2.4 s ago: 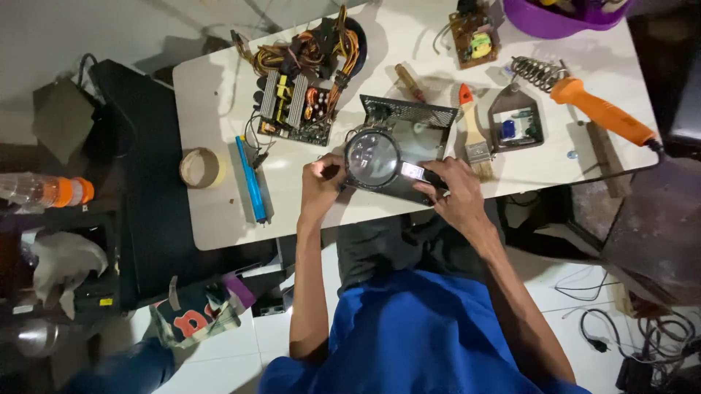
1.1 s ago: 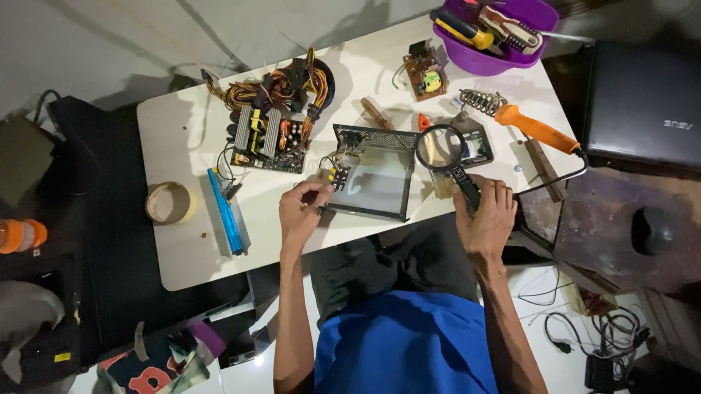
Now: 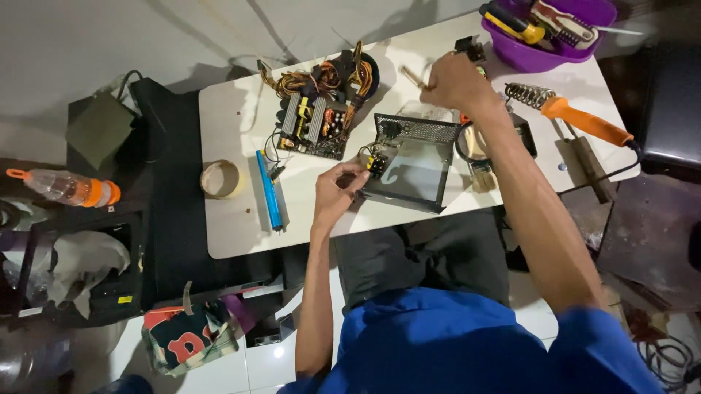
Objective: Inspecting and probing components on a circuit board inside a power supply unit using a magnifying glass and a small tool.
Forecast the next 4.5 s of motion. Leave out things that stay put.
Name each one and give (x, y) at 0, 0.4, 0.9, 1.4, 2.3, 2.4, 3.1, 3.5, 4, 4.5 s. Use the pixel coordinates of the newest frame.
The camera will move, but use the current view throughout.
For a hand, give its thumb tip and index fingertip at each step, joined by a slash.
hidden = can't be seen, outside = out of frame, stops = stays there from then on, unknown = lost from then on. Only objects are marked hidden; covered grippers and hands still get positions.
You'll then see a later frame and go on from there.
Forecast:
small amber-handled screwdriver: (417, 80) (444, 131) (439, 169) (440, 167) (429, 173) (430, 173) (427, 173) (428, 172) (428, 172) (435, 168)
left hand: (367, 174)/(367, 171) (372, 174)/(367, 158) stops
right hand: (428, 95)/(433, 101) (418, 125)/(419, 119) (407, 164)/(416, 155) (405, 164)/(414, 154) (407, 171)/(408, 160) (407, 169)/(408, 159) (405, 170)/(408, 160) (409, 166)/(410, 158) (407, 168)/(409, 159) (407, 166)/(414, 156)

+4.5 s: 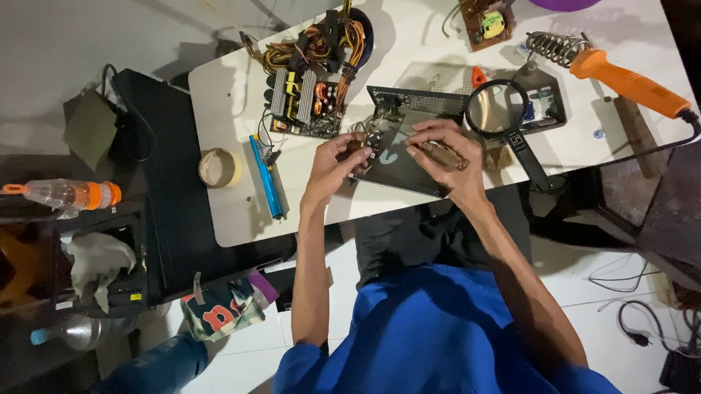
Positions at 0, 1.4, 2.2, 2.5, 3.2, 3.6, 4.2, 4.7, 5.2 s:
small amber-handled screwdriver: (436, 149) (423, 144) (421, 150) (420, 150) (420, 149) (419, 149) (426, 156) (414, 166) (409, 164)
small wired circuit board: (371, 140) (368, 131) (367, 133) (368, 131) (367, 130) (367, 127) (371, 130) (372, 133) (366, 133)
left hand: (370, 150)/(365, 140) (368, 136)/(359, 127) (367, 139)/(358, 131) (366, 138)/(356, 131) (366, 137)/(357, 132) (368, 135)/(356, 127) (376, 137)/(364, 126) (379, 138)/(367, 130) (370, 141)/(359, 136)
right hand: (404, 148)/(410, 137) (396, 158)/(398, 136) (388, 140)/(398, 135) (393, 148)/(398, 137) (387, 141)/(399, 130) (392, 148)/(392, 132) (398, 153)/(400, 135) (399, 165)/(392, 150) (394, 161)/(389, 149)

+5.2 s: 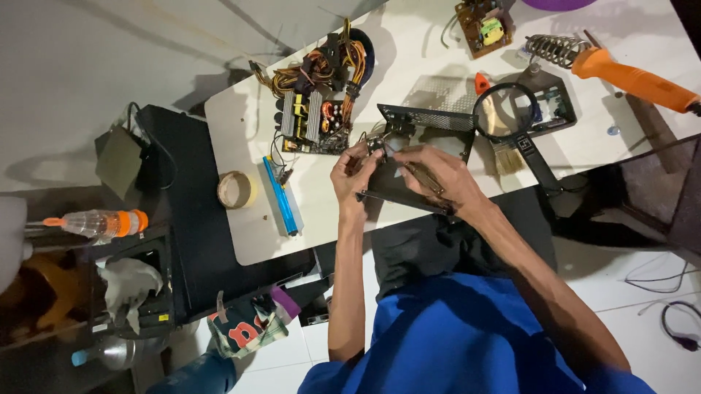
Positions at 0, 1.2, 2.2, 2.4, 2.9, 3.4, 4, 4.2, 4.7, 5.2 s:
small amber-handled screwdriver: (417, 173) (413, 168) (412, 168) (411, 167) (406, 170) stops

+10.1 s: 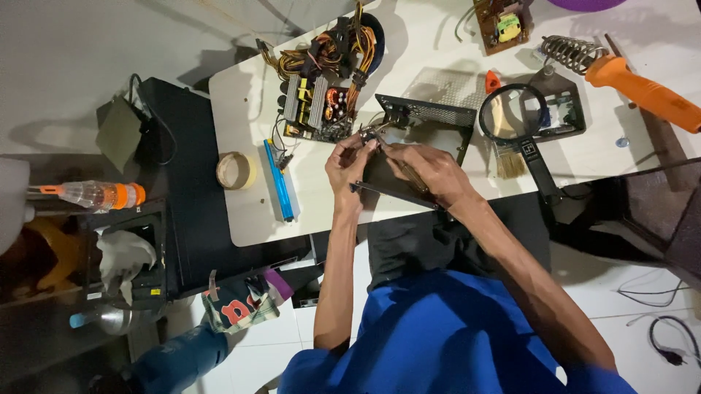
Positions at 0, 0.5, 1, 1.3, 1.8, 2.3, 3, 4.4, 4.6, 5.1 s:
black magnifying glass: (520, 128) (520, 128) (520, 128) (520, 128) (520, 128) (520, 128) (520, 128) (395, 165) (388, 169) (388, 167)
small amber-handled screwdriver: (406, 170) (408, 172) (407, 171) (406, 170) (406, 169) (407, 170) (497, 184) (436, 190) (430, 196) (431, 195)
right hand: (392, 163)/(386, 152) (390, 175)/(393, 160) (394, 169)/(389, 158) (392, 165)/(386, 155) (392, 167)/(387, 157) (394, 168)/(392, 156) (458, 163)/(453, 164) (432, 179)/(430, 163) (419, 175)/(422, 164) (419, 180)/(422, 162)

